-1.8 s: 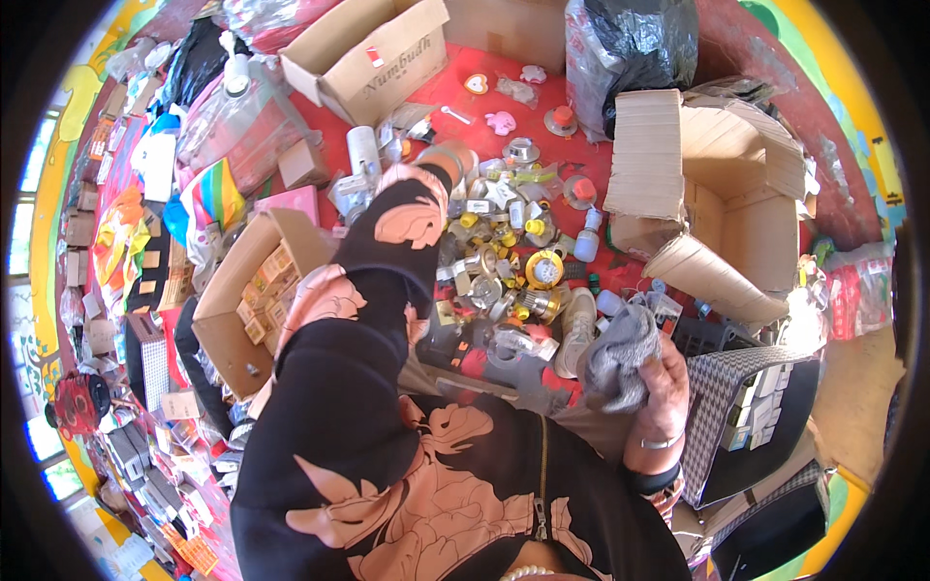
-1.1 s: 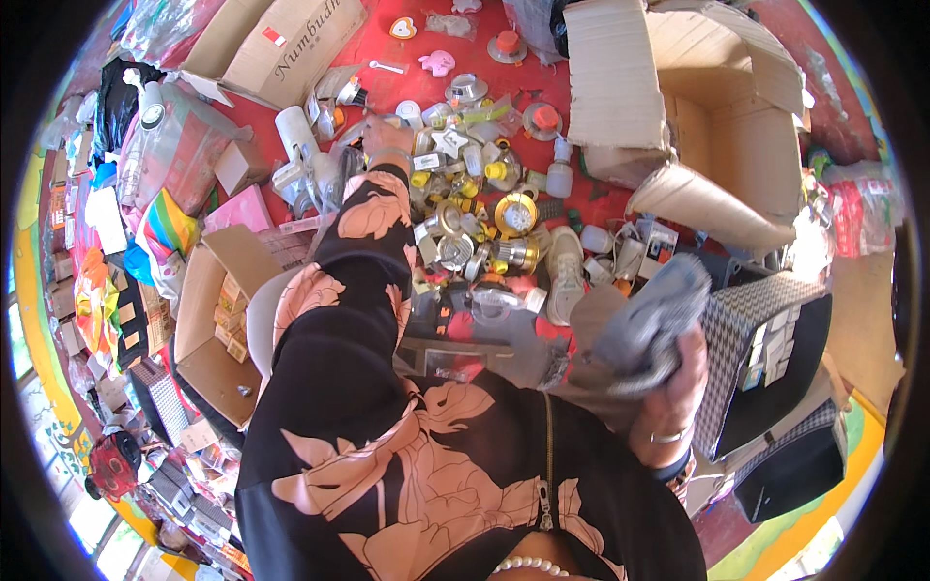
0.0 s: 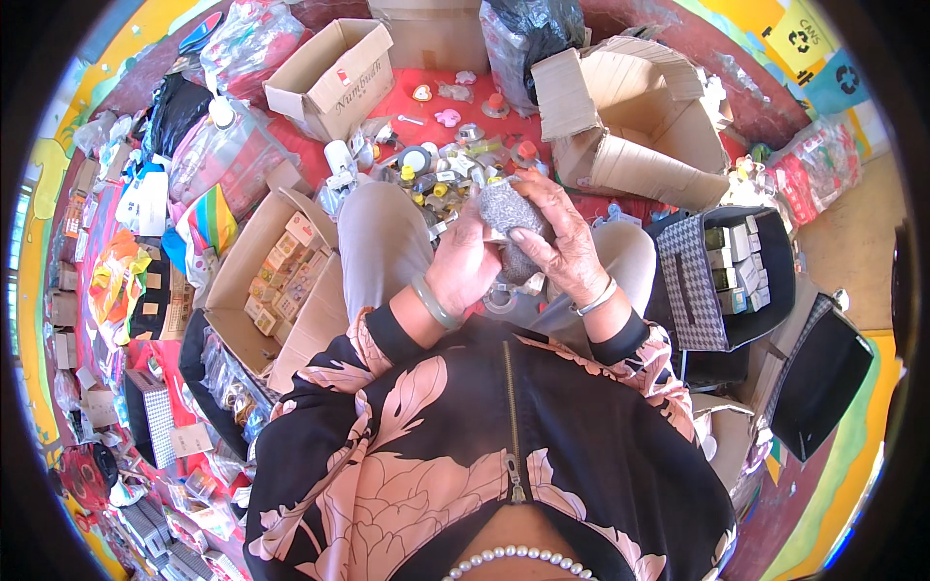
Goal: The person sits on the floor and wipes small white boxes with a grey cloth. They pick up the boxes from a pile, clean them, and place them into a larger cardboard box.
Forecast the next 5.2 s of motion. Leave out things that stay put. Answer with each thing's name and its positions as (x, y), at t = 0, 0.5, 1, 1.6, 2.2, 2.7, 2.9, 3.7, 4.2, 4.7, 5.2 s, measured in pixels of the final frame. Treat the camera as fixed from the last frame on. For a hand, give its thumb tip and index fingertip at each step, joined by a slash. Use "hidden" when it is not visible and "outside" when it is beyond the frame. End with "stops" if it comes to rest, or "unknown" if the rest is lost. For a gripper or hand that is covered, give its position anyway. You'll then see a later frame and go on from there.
grey cloth: (513, 221) (556, 241) (526, 226) (504, 216) (484, 217) (556, 223) (456, 223) (464, 228) (541, 212) (519, 193) (524, 216)
small white and yellow box: (491, 203) (518, 237) (507, 234) hidden hidden (484, 229) (481, 229) (471, 229) (465, 229) (474, 242) (475, 241)
left hand: (477, 190)/(509, 183) (490, 208)/(520, 210) (495, 211)/(519, 199) (507, 254)/(501, 213) (462, 215)/(492, 199) (459, 207)/(493, 202) (461, 215)/(487, 208) (451, 212)/(485, 208) (438, 202)/(469, 200) (453, 209)/(483, 214) (452, 209)/(481, 214)
right hand: (513, 236)/(517, 188) (584, 179)/(554, 178) (543, 194)/(525, 183) (508, 207)/(515, 194) (487, 229)/(497, 189) (589, 173)/(551, 165) (478, 229)/(476, 193) (477, 233)/(474, 192) (564, 179)/(540, 181) (538, 184)/(538, 171) (547, 183)/(542, 163)

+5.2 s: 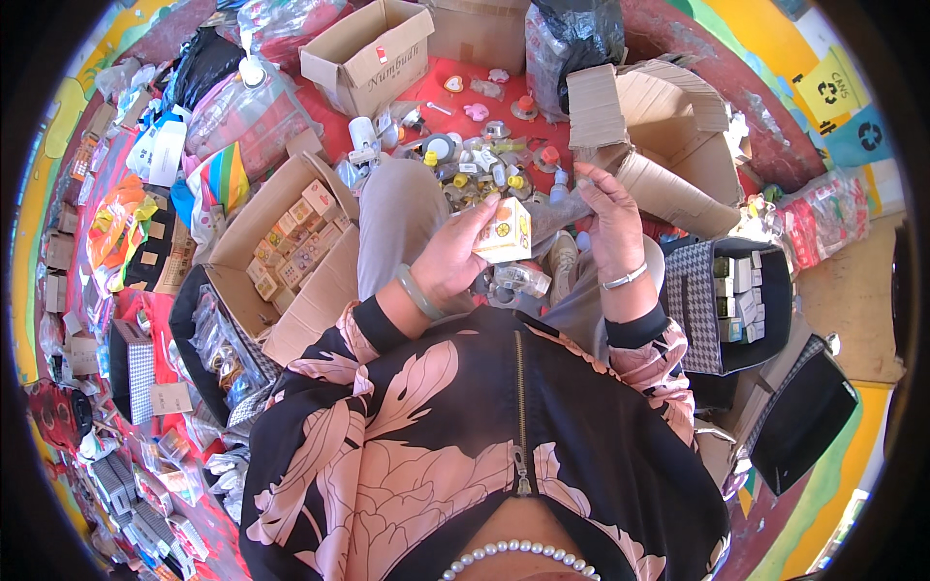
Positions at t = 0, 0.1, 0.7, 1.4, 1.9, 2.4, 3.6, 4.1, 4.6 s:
grey cloth: (552, 215) (558, 210) (595, 252) (530, 225) (580, 231) (595, 241) (543, 234) (542, 230) (524, 223)
small white and yellow box: (504, 231) (505, 230) (490, 211) (517, 217) (537, 222) (546, 235) (452, 212) (272, 256) (285, 269)
left hand: (487, 197)/(513, 207) (488, 195)/(513, 204) (460, 176)/(498, 180) (514, 210)/(538, 208) (507, 197)/(535, 204) (537, 234)/(539, 212) (440, 226)/(449, 191) (284, 257)/(266, 262) (298, 268)/(275, 275)
right hand: (580, 187)/(577, 167) (594, 181)/(588, 161) (623, 223)/(592, 197) (540, 213)/(537, 194) (577, 213)/(557, 189) (609, 209)/(588, 192) (548, 175)/(526, 186) (526, 217)/(527, 197) (532, 191)/(524, 196)

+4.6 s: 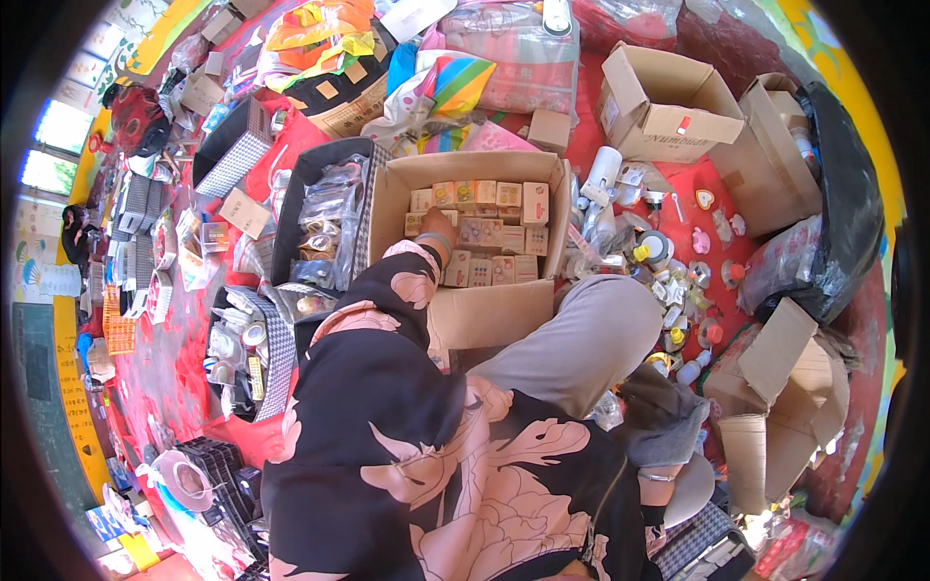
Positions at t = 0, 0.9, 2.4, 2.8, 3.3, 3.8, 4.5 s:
grey cloth: (663, 415) (658, 420) (730, 529) (726, 520) stops
small white open-ended box: hidden hidden (610, 419) (610, 419) (614, 421) (617, 424) (709, 410)
clear LED light packet with yellow label: hidden hidden (615, 414) (588, 422) stops
left hand: (459, 229)/(433, 213) (452, 245)/(459, 227) (593, 402)/(604, 398) (557, 408)/(566, 407) (599, 428)/(602, 426) (630, 419)/(624, 419) (717, 381)/(721, 402)
right hand: (692, 402)/(683, 397) (691, 399)/(671, 386) (747, 528)/(754, 524) (752, 521)/(759, 519) (747, 523)/(754, 523) (751, 526)/(760, 518) (755, 509)/(745, 493)

